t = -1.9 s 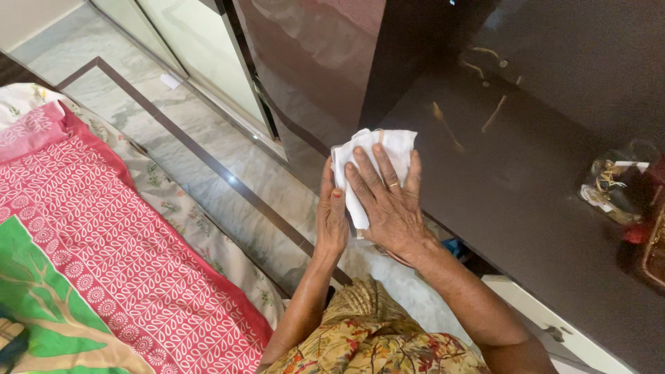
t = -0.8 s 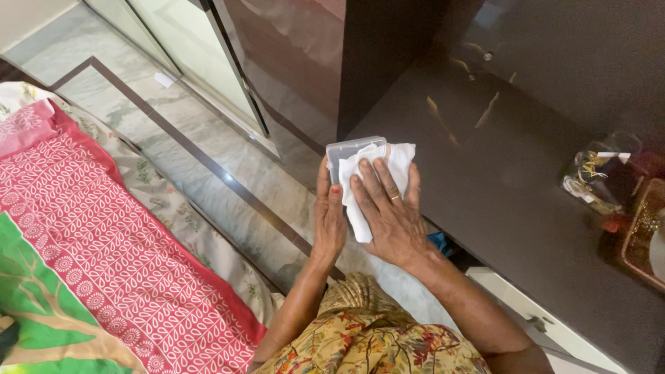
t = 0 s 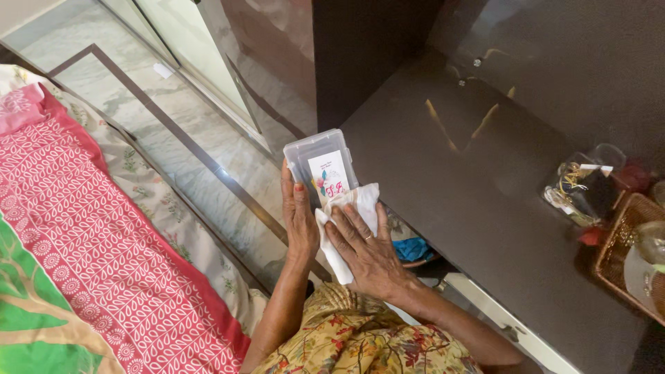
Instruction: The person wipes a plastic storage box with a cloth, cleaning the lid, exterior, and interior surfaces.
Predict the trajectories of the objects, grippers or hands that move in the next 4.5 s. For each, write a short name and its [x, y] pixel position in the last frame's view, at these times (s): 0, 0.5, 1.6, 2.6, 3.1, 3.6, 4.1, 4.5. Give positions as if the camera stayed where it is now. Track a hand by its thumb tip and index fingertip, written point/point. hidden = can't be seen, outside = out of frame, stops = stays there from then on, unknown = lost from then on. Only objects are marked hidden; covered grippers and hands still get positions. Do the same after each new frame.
clear plastic storage box: [325, 177] [332, 194] [317, 244] [306, 227] [304, 223] [315, 229] [316, 223] [325, 221]
white cloth: [346, 221] [357, 193] [340, 249] [353, 271] [329, 262] [335, 232] [346, 263] [394, 273]
left hand: [297, 184]/[289, 155] [328, 202]/[303, 173] [331, 254]/[303, 227] [291, 234]/[292, 208] [282, 221]/[285, 175] [309, 230]/[306, 180] [307, 225]/[303, 173] [309, 219]/[309, 174]
right hand: [334, 269]/[328, 223] [353, 216]/[357, 181] [339, 279]/[330, 249] [351, 279]/[341, 252] [308, 324]/[334, 243] [329, 277]/[335, 204] [339, 299]/[346, 235] [419, 315]/[396, 249]

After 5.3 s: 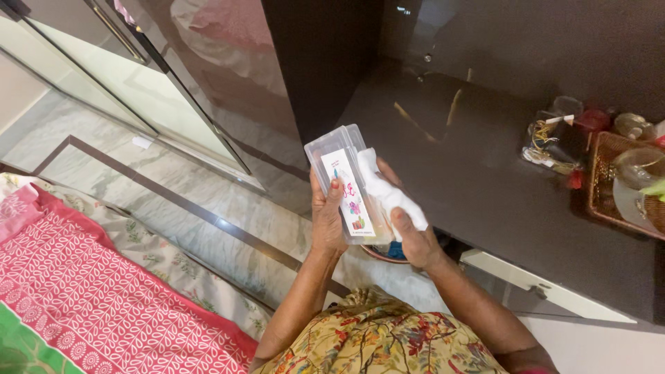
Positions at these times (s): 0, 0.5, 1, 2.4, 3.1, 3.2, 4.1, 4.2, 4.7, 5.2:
clear plastic storage box: [347, 186] [354, 187] [353, 191] [344, 201] [335, 197] [336, 197] [341, 208] [343, 208] [337, 206] [323, 194]
white cloth: [389, 192] [389, 192] [386, 188] [370, 188] [341, 213] [337, 210] [359, 159] [356, 156] [339, 173] [335, 215]
left hand: [337, 182]/[323, 155] [334, 177]/[325, 151] [348, 192]/[342, 154] [340, 209]/[330, 169] [311, 205]/[343, 178] [309, 204]/[341, 181] [320, 214]/[345, 195] [320, 214]/[344, 194] [315, 212]/[337, 191] [306, 200]/[333, 172]
right hand: [400, 212]/[381, 181] [376, 215]/[383, 177] [391, 200]/[380, 176] [377, 194]/[373, 169] [351, 247]/[342, 210] [347, 237]/[339, 207] [357, 178]/[362, 146] [352, 179]/[357, 146] [334, 200]/[334, 166] [334, 243]/[329, 213]

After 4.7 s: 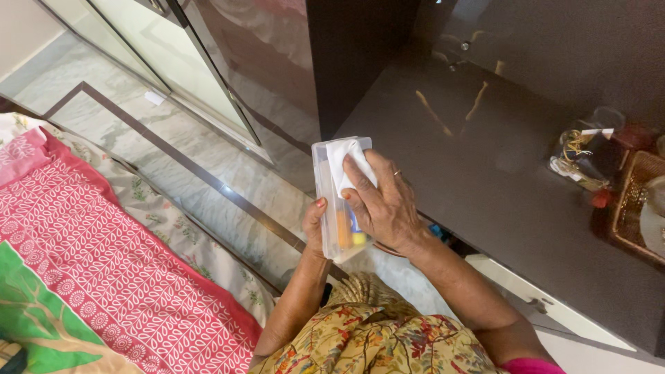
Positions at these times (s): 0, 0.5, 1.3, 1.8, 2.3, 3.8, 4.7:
clear plastic storage box: [344, 197] [331, 185] [358, 196] [371, 183] [361, 173] [324, 167] [334, 173]
white cloth: [350, 166] [341, 211] [369, 163] [384, 177] [373, 217] [370, 231] [362, 235]
left hand: [321, 201]/[345, 181] [312, 190]/[345, 162] [346, 195]/[340, 154] [360, 180]/[349, 139] [346, 174]/[338, 130] [296, 165]/[317, 139] [302, 157]/[346, 152]
right hand: [342, 195]/[347, 159] [336, 239]/[334, 207] [359, 187]/[357, 156] [372, 202]/[371, 172] [365, 241]/[361, 213] [359, 247]/[371, 229] [362, 244]/[353, 237]

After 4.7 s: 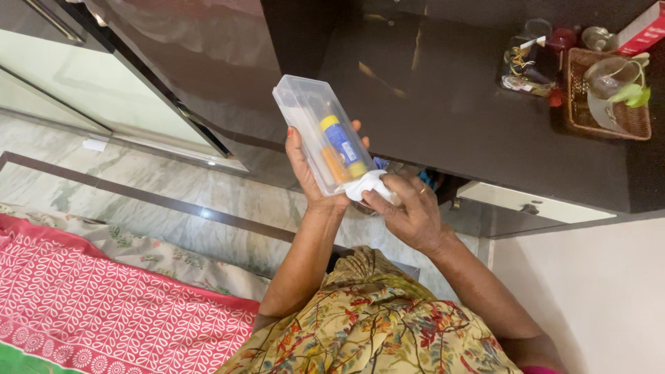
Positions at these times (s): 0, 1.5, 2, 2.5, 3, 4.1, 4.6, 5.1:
clear plastic storage box: [324, 136] [364, 154] [375, 157] [365, 148] [359, 144] [361, 146] [361, 147] [354, 140]
white cloth: [371, 188] [398, 201] [405, 165] [404, 134] [441, 137] [438, 138] [368, 128] [369, 191]
left hand: [288, 130]/[330, 112] [326, 153]/[374, 121] [335, 155]/[383, 128] [324, 149]/[358, 127] [320, 146]/[352, 100] [325, 150]/[357, 118] [327, 149]/[359, 118] [320, 141]/[357, 110]
right hand: [372, 197]/[363, 191] [408, 216]/[396, 199] [424, 180]/[397, 161] [410, 152]/[417, 118] [446, 143]/[451, 121] [435, 144]/[465, 131] [372, 169]/[372, 127] [380, 213]/[361, 207]

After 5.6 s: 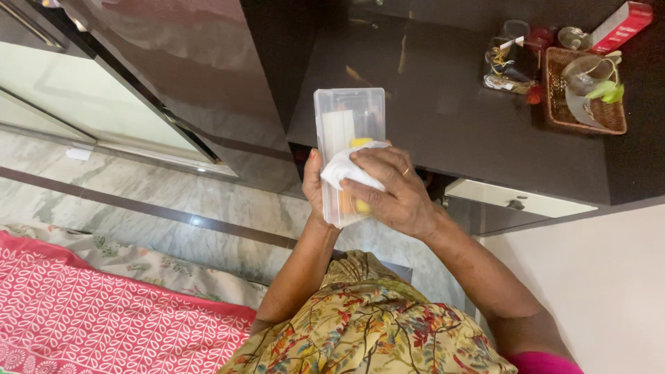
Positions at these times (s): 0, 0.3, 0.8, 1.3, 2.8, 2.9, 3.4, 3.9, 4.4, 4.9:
clear plastic storage box: [350, 154] [358, 163] [353, 164] [360, 172] [340, 140] [339, 144] [356, 148] [369, 177] [359, 180] [351, 171]
white cloth: [351, 168] [362, 128] [345, 164] [375, 120] [371, 196] [372, 200] [382, 186] [394, 167] [393, 158] [387, 155]
left hand: [309, 152]/[361, 131] [319, 157]/[358, 143] [317, 160]/[348, 148] [323, 162]/[365, 151] [327, 130]/[318, 97] [334, 138]/[316, 97] [362, 193]/[334, 112] [360, 217]/[363, 138] [346, 217]/[353, 153] [356, 194]/[346, 164]
right hand: [356, 195]/[343, 183] [367, 153]/[354, 136] [350, 190]/[335, 172] [371, 142]/[366, 118] [373, 222]/[357, 210] [372, 225]/[357, 215] [391, 201]/[379, 193] [389, 187]/[372, 177] [378, 174]/[385, 137] [372, 169]/[383, 134]

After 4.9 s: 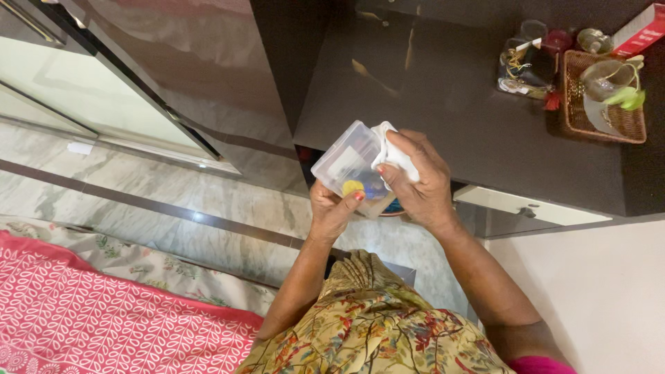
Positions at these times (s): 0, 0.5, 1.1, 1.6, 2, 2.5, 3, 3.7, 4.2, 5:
clear plastic storage box: [355, 170] [343, 166] [332, 155] [331, 145] [355, 155] [377, 152] [408, 134] [424, 139] [429, 134] [453, 112]
white cloth: [393, 155] [381, 154] [403, 168] [430, 177] [403, 204] [411, 187] [441, 173] [447, 181] [452, 173] [471, 149]
left hand: [361, 193]/[350, 164] [330, 173]/[323, 149] [315, 161]/[307, 138] [308, 161]/[289, 117] [326, 170]/[313, 125] [352, 154]/[353, 112] [370, 153]/[360, 119] [399, 148]/[388, 127] [406, 144]/[393, 126] [432, 117]/[418, 101]
right hand: [378, 169]/[389, 134] [374, 163]/[373, 135] [399, 168]/[400, 146] [456, 148]/[437, 153] [424, 149]/[393, 159] [431, 149]/[411, 137] [456, 151]/[458, 127] [452, 163]/[457, 150] [456, 155]/[460, 145] [473, 140]/[493, 130]

